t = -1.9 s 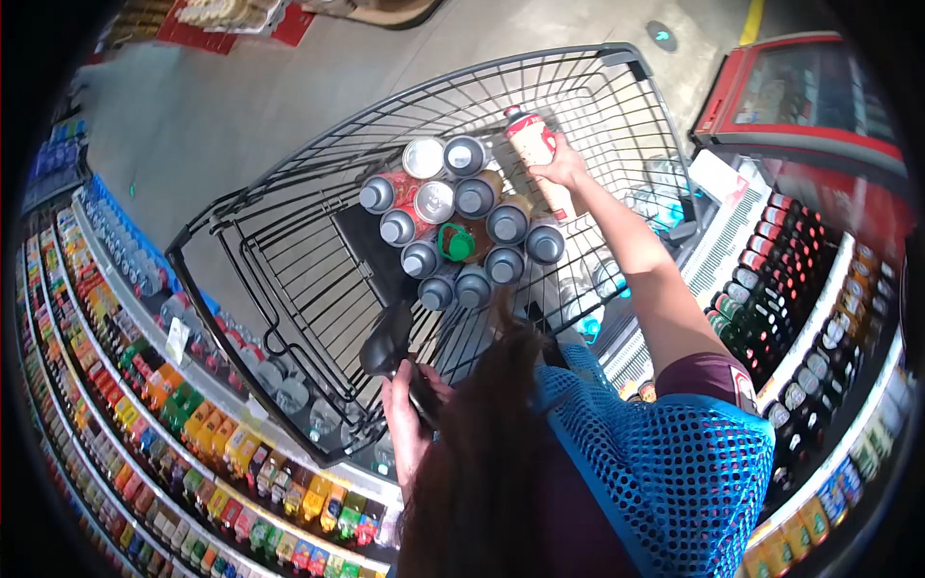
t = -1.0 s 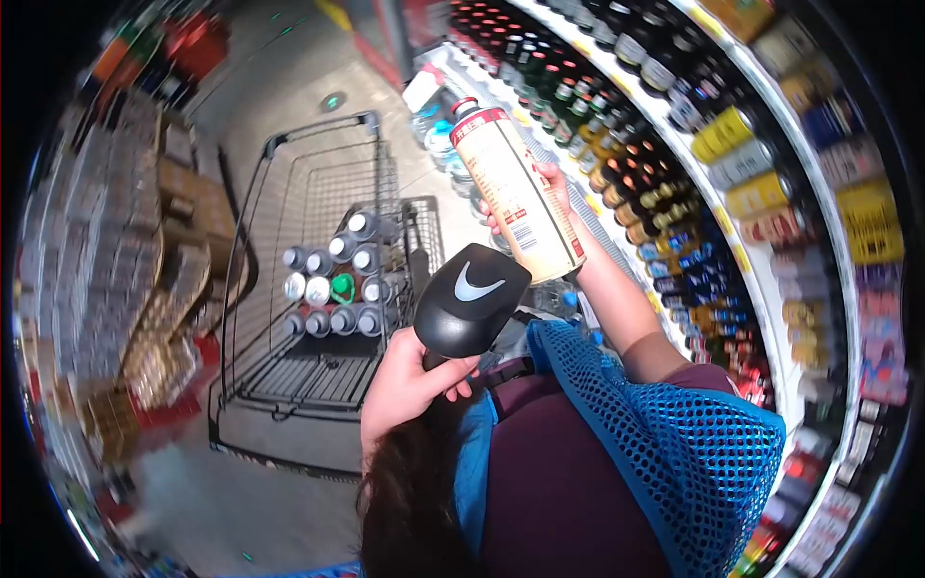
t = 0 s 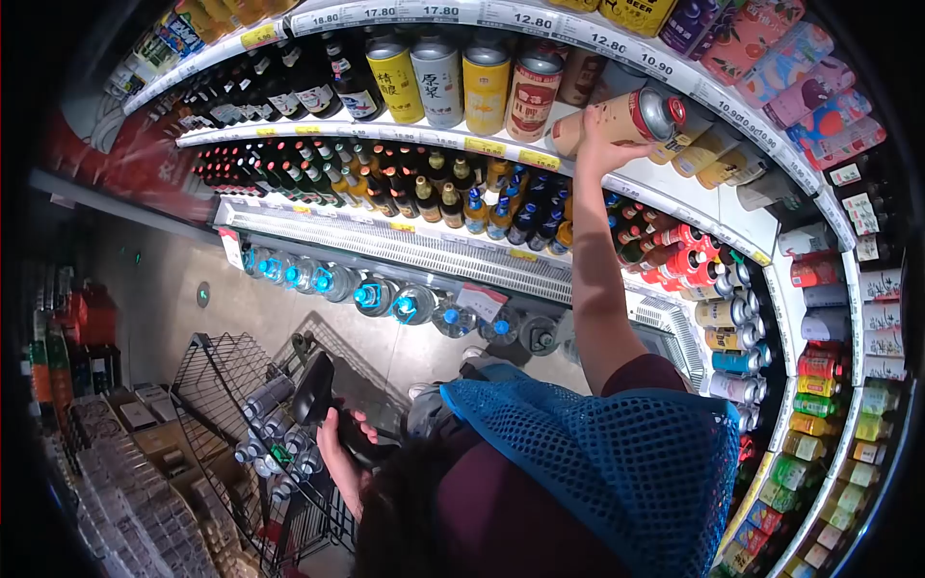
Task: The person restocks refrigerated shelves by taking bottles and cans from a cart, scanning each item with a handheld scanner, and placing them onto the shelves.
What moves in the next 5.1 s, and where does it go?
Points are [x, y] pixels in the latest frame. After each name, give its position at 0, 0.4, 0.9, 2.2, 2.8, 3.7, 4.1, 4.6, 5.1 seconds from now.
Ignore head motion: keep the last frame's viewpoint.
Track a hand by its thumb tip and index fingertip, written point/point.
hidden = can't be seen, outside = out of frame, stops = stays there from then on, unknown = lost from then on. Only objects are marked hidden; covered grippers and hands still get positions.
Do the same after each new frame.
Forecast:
cream and red tall beer can: [619, 123] [600, 102] [584, 103] [575, 112] stops
black handheld barcode scanner: [322, 402] [325, 396] [328, 396] [277, 450] [280, 539] [257, 519] [261, 509] [264, 499] [258, 500]
left hand: [328, 410]/[343, 402] [330, 405]/[347, 402] [335, 404]/[351, 401] [282, 457]/[296, 448] [279, 538]/[285, 531] [251, 516]/[261, 508] [255, 506]/[264, 500] [259, 497]/[267, 492] [253, 497]/[262, 494]
right hand: [591, 109]/[654, 131] [573, 94]/[626, 103] [559, 115]/[613, 111] [464, 316]/[468, 303] [293, 328]/[291, 317] [243, 406]/[240, 407] [228, 390]/[228, 373] [238, 398]/[238, 378] [268, 404]/[253, 380]

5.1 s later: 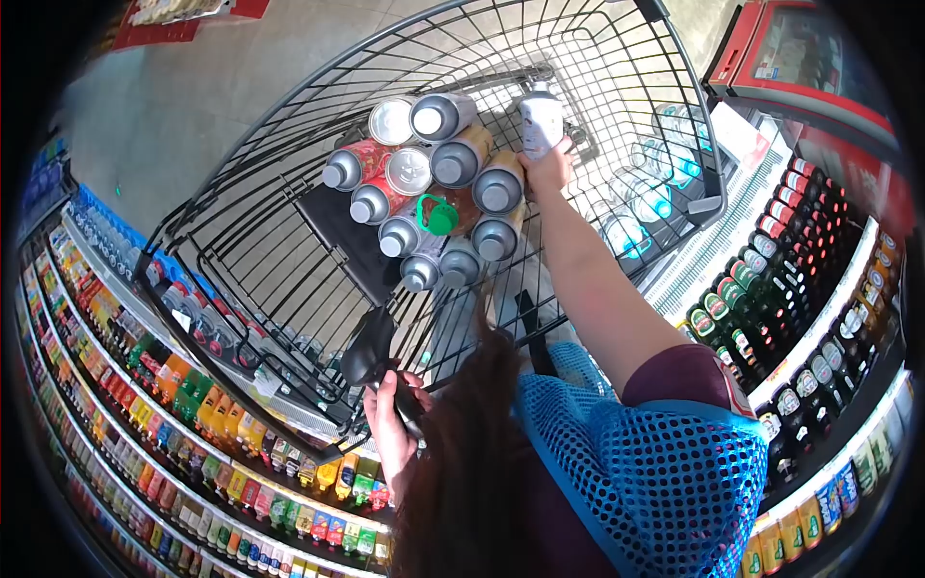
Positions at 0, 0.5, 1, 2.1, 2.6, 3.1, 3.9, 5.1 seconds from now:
white Kaiser craft beer can: [541, 126] [570, 130] [565, 306] outside outside outside stops
black handheld barcode scanner: [376, 361] [363, 371] [364, 493] outside [538, 559] [548, 552] [562, 550] [567, 547]
left hand: [388, 372]/[393, 365] [374, 388]/[385, 372] [378, 516]/[383, 497] outside [529, 563]/[532, 550] [540, 555]/[539, 544] [552, 554]/[553, 544] [558, 551]/[558, 539]
right hand: [519, 158]/[568, 143] [567, 126]/[570, 121] [543, 353]/[582, 271] outside [560, 553]/[566, 551] [589, 543]/[593, 547] [599, 533]/[592, 543] [594, 534]/[599, 539]

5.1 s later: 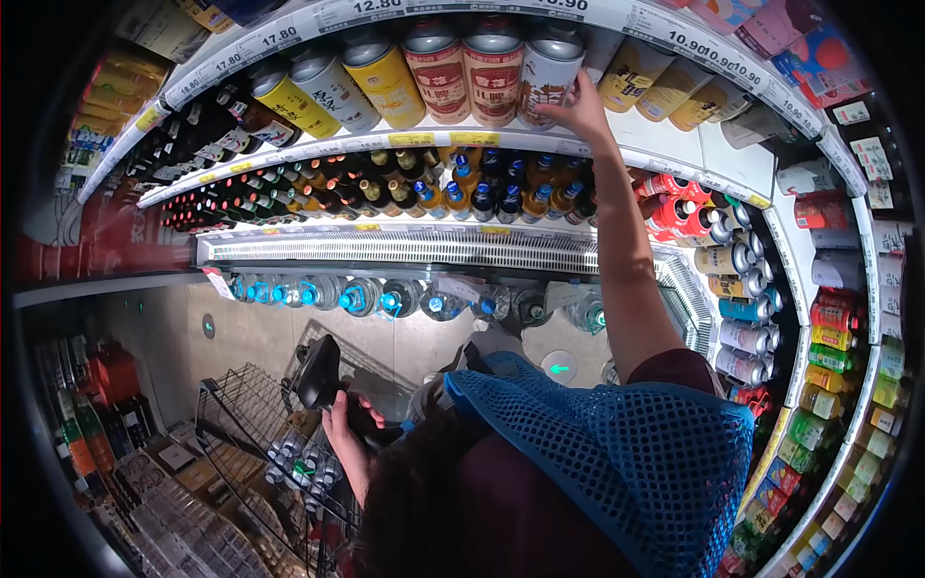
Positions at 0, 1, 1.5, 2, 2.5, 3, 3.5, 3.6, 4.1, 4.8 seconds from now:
white Kaiser craft beer can: [273, 471] [273, 471] [273, 471] [273, 471] [259, 462] [260, 449] [211, 470] [199, 481] [210, 516] [294, 456]
black handheld barcode scanner: [324, 381] [288, 525] [321, 558] [312, 548] [312, 547] [307, 540] [285, 541] [273, 544] [266, 561] [312, 524]
left hand: [337, 391]/[347, 383] [289, 524]/[295, 520] [318, 555]/[324, 549] [307, 544]/[314, 539] [305, 542]/[313, 537] [302, 537]/[309, 531] [280, 537]/[286, 532] [269, 541]/[274, 535] [270, 564]/[274, 556] [317, 531]/[327, 519]
right hand: [538, 107]/[560, 70] [391, 419]/[386, 412] [256, 462]/[260, 457] [259, 472]/[254, 469] [260, 466]/[246, 458] [248, 449]/[238, 434] [195, 465]/[179, 452] [179, 475]/[163, 463] [188, 525]/[158, 498] [278, 465]/[249, 433]

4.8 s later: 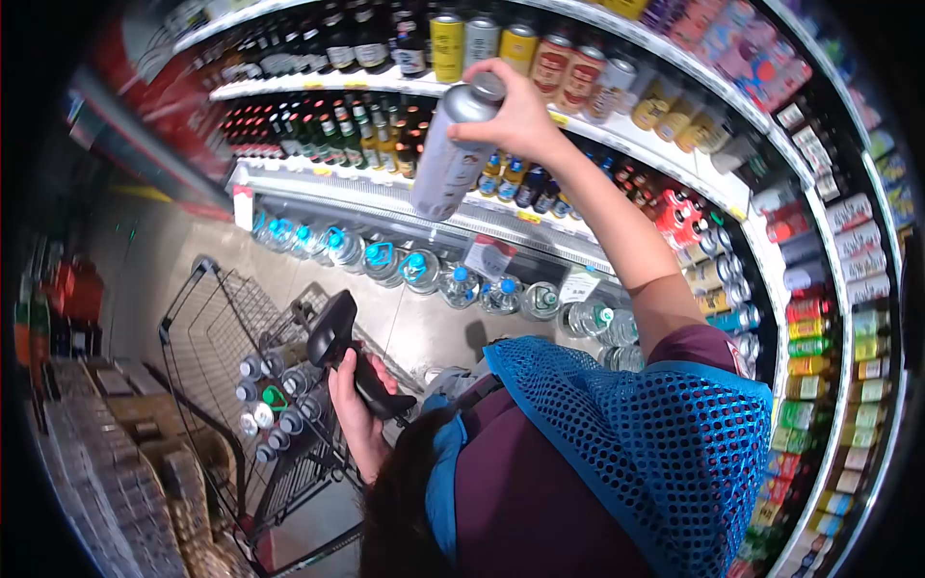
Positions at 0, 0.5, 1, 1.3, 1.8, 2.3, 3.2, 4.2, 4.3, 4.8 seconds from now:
white Kaiser craft beer can: [454, 150] [649, 122] [636, 102] [639, 98] [636, 100] [635, 99] [631, 106] stops
black handheld barcode scanner: [340, 342] [456, 302] [479, 305] [479, 293] [474, 289] [467, 302] [304, 402] [374, 396] [386, 392] [414, 398]
left hand: [345, 350]/[363, 345] [463, 303]/[471, 306] [483, 306]/[496, 317] [485, 294]/[495, 303] [480, 289]/[486, 298] [475, 299]/[482, 308] [305, 401]/[319, 398] [386, 396]/[371, 409] [407, 401]/[385, 400] [428, 399]/[423, 401]
right hand: [455, 131]/[471, 83] [652, 104]/[668, 86] [645, 90]/[647, 86] [651, 90]/[645, 63] [639, 85]/[645, 51] [658, 91]/[645, 61] [567, 203]/[561, 185] [428, 338]/[426, 341] [434, 342]/[423, 346] [448, 365]/[448, 366]

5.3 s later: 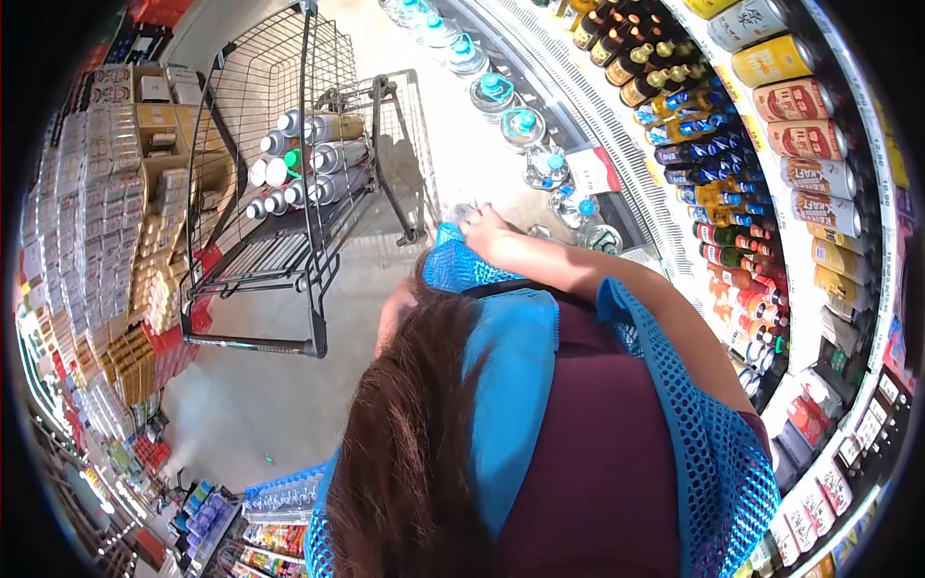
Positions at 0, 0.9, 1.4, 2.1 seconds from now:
left hand: [427, 301]/[420, 296] [412, 236]/[409, 232] [437, 238]/[429, 236] [440, 279]/[436, 240]

